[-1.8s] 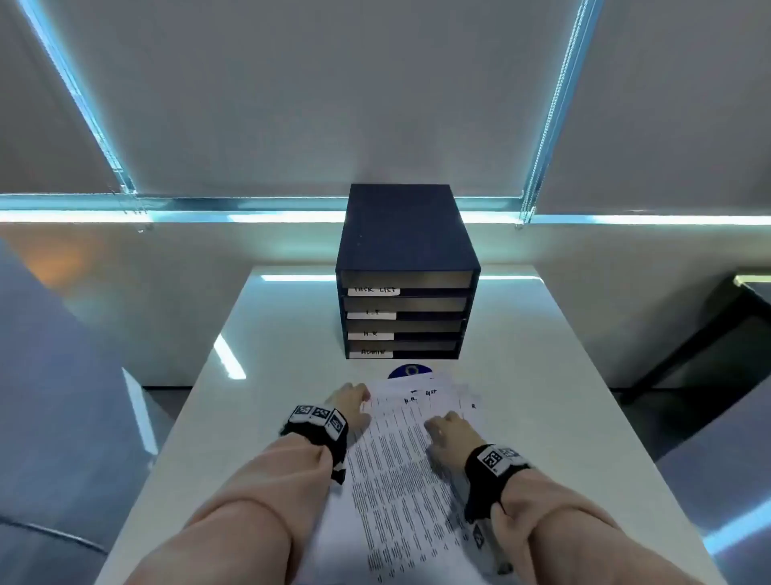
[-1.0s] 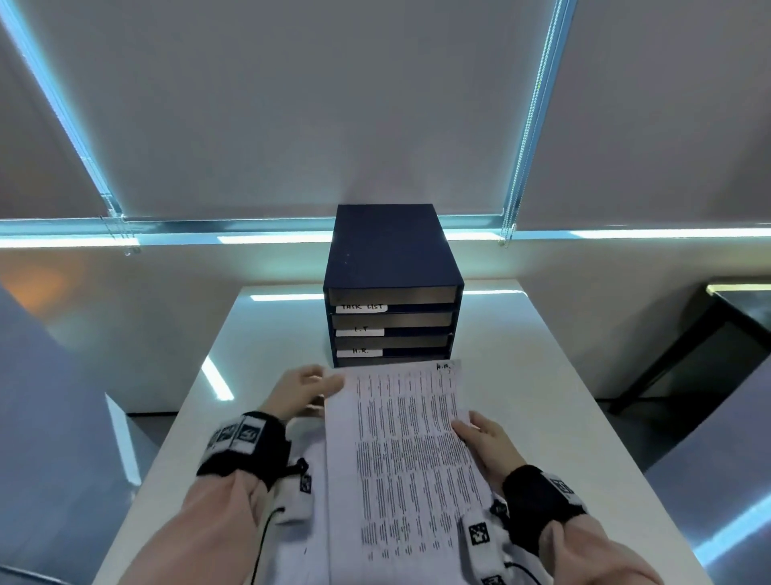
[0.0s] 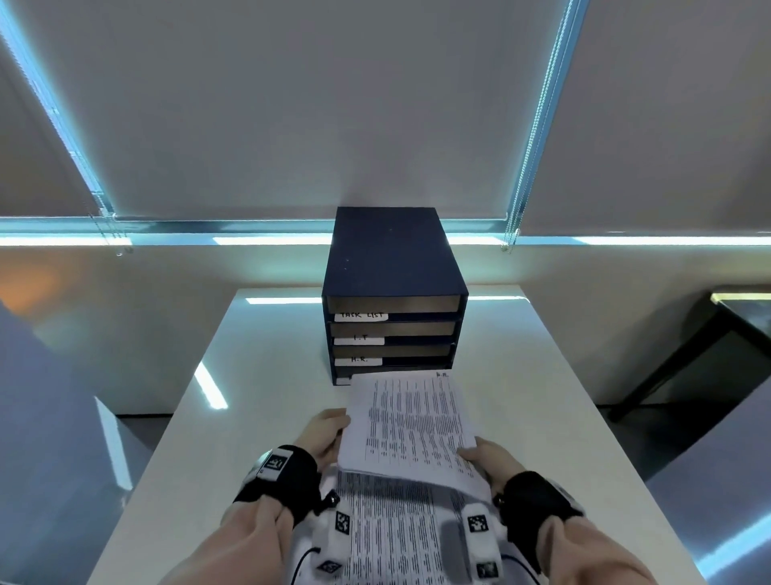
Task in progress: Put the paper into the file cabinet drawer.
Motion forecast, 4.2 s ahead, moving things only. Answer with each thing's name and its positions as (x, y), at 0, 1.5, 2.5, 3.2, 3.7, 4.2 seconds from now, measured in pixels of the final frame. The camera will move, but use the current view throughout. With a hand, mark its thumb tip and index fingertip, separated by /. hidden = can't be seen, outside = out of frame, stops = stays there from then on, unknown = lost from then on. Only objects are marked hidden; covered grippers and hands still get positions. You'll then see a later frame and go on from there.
printed paper marked Task List: (395, 531) (386, 501) (374, 491) (393, 427) (401, 330) hidden
left hand: (347, 425)/(354, 420) (360, 469)/(347, 415) (334, 409)/(331, 412) (328, 355)/(330, 351) (357, 359)/(364, 360) (357, 312)/(352, 306)
right hand: (449, 455)/(461, 443) (444, 476)/(446, 473) (419, 483)/(441, 468) (443, 466)/(457, 442) (452, 346)/(446, 346) (437, 314)/(440, 305)

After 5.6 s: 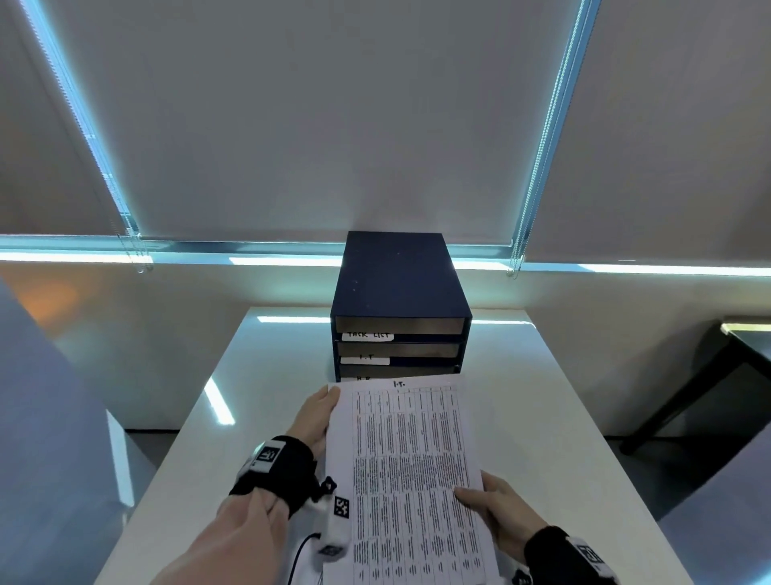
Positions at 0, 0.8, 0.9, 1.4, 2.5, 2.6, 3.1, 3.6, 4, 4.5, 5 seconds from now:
printed paper marked I.T.: (407, 476) (412, 424) (408, 400) (396, 360) hidden hidden hidden hidden hidden hidden hidden
printed paper marked Admin: hidden (392, 542) (392, 542) (392, 542) (392, 542) (392, 542) (391, 580) (386, 553) (393, 487) (403, 493) (406, 438)
left hand: (340, 390)/(353, 394) (362, 420)/(361, 428) (364, 424)/(367, 428) (360, 375)/(356, 371) (357, 472)/(379, 442) (347, 474)/(374, 442) (346, 504)/(350, 471) (358, 472)/(354, 468) (337, 377)/(356, 379) (342, 396)/(339, 395) (354, 430)/(357, 432)
right hand: (456, 498)/(444, 481) (457, 441)/(466, 432) (458, 418)/(450, 406) (442, 374)/(444, 366) (459, 518)/(453, 501) (458, 518)/(452, 501) (461, 522)/(452, 507) (459, 514)/(458, 500) (442, 501)/(441, 485) (460, 515)/(448, 494) (459, 449)/(451, 448)

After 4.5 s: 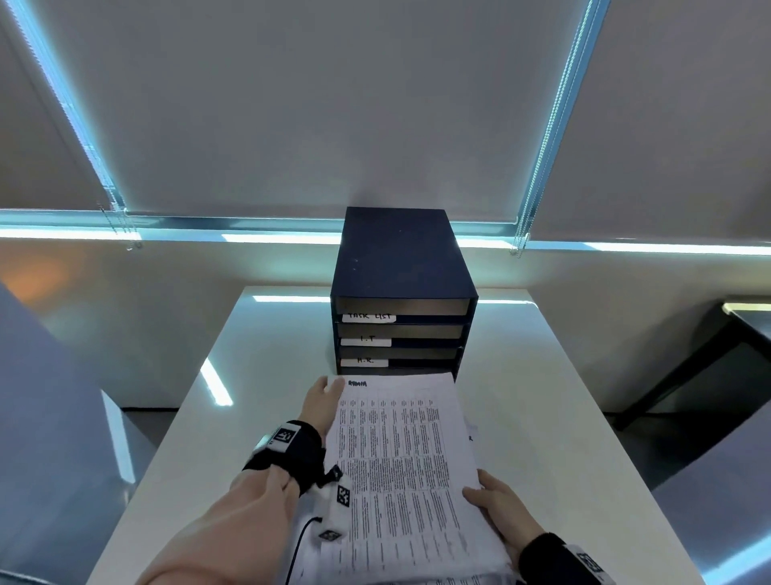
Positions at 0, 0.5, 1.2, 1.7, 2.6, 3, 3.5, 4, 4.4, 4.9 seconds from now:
printed paper marked Admin: (404, 473) (406, 419) hidden hidden hidden hidden hidden hidden hidden hidden
printed paper marked H.R.: hidden (405, 518) (405, 518) (405, 518) (411, 465) (403, 461) (406, 448) (402, 396) hidden hidden
left hand: (343, 379)/(340, 378) (355, 413)/(359, 415) (358, 381)/(359, 384) (377, 467)/(362, 445) (357, 373)/(363, 378) (336, 387)/(349, 377) (347, 391)/(346, 389) (355, 401)/(360, 394) (359, 357)/(359, 354) (374, 491)/(367, 450)
right hand: (464, 497)/(451, 476) (462, 430)/(454, 430) (431, 381)/(423, 375) (452, 456)/(449, 455) (469, 465)/(459, 449) (462, 462)/(450, 446) (453, 468)/(456, 457) (443, 382)/(454, 377) (432, 366)/(433, 359) (458, 488)/(454, 483)

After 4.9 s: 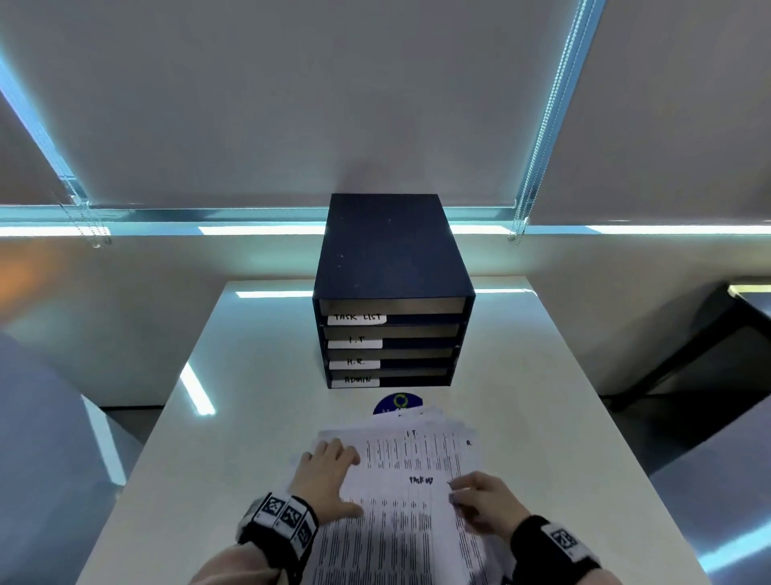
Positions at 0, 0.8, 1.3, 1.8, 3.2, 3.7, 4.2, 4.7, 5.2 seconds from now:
printed paper marked Task List: (385, 549) (398, 483) (394, 463) (404, 354) hidden hidden hidden hidden hidden
printed paper marked I.T.: hidden hidden hidden (407, 504) (408, 525) (410, 499) (407, 498) (403, 421) (396, 345)
left hand: (366, 508)/(359, 462) (320, 392)/(342, 390) (324, 380)/(331, 373) (348, 372)/(362, 373) (346, 452)/(348, 438) (340, 388)/(353, 392) (329, 386)/(347, 390) (347, 404)/(348, 402) (351, 378)/(351, 372)
right hand: (456, 499)/(453, 494) (468, 493)/(452, 476) (470, 496)/(456, 472) (468, 381)/(452, 368) (457, 507)/(451, 495) (451, 485)/(453, 466) (467, 496)/(452, 475) (461, 431)/(450, 416) (442, 374)/(449, 372)

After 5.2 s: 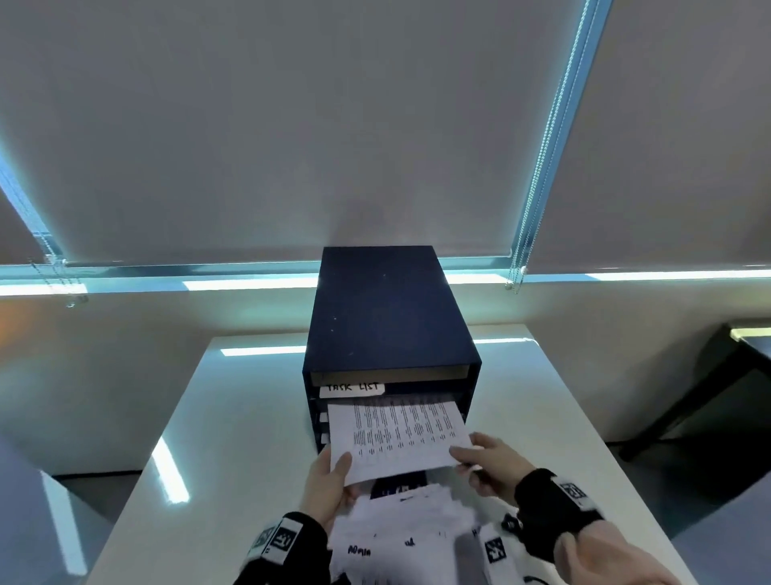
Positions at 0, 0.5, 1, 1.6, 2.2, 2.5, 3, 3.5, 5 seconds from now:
printed paper marked Admin: (385, 571) (385, 571) (385, 571) outside outside outside (401, 514) (399, 512) hidden
left hand: (346, 457)/(346, 449) (356, 437)/(359, 440) outside/(345, 555) (341, 511)/(352, 501) (324, 489)/(333, 485) (315, 521)/(306, 514) (334, 533)/(326, 523) (339, 497)/(333, 507) outside/(350, 568)
right hand: (449, 452)/(456, 446) (433, 430)/(421, 426) outside outside outside outside (467, 524)/(474, 523) (466, 543)/(469, 543) (451, 576)/(451, 579)

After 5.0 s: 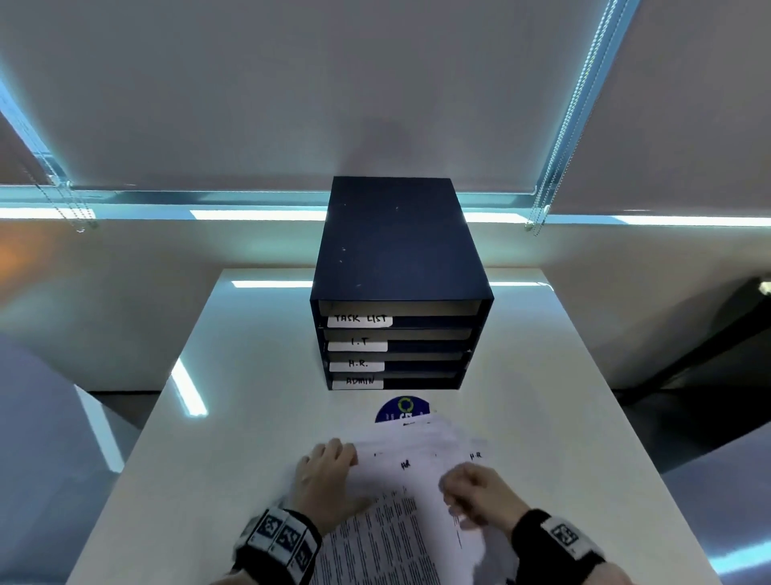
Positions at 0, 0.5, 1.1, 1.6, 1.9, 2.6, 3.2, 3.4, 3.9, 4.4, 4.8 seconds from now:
printed paper marked H.R.: (379, 543) (387, 568) (400, 509) (390, 512) (393, 457) (394, 373) hidden hidden hidden hidden hidden
printed paper marked Task List: hidden hidden hidden hidden hidden (387, 542) (387, 542) (387, 542) (404, 529) (408, 477) (401, 440)
left hand: (374, 506)/(354, 478) (363, 506)/(344, 465) (327, 454)/(345, 438) (320, 462)/(334, 457) (328, 415)/(338, 420) (343, 384)/(343, 380) (375, 502)/(366, 477) (352, 533)/(347, 486) (384, 485)/(375, 489) (329, 424)/(351, 415) (320, 385)/(337, 379)
right hand: (447, 490)/(447, 492) (439, 545)/(456, 543) (480, 470)/(471, 460) (463, 561)/(456, 530) (466, 498)/(454, 487) (443, 389)/(445, 383) (452, 476)/(442, 478) (464, 535)/(458, 521) (455, 559)/(452, 526) (472, 530)/(465, 498) (482, 508)/(469, 481)

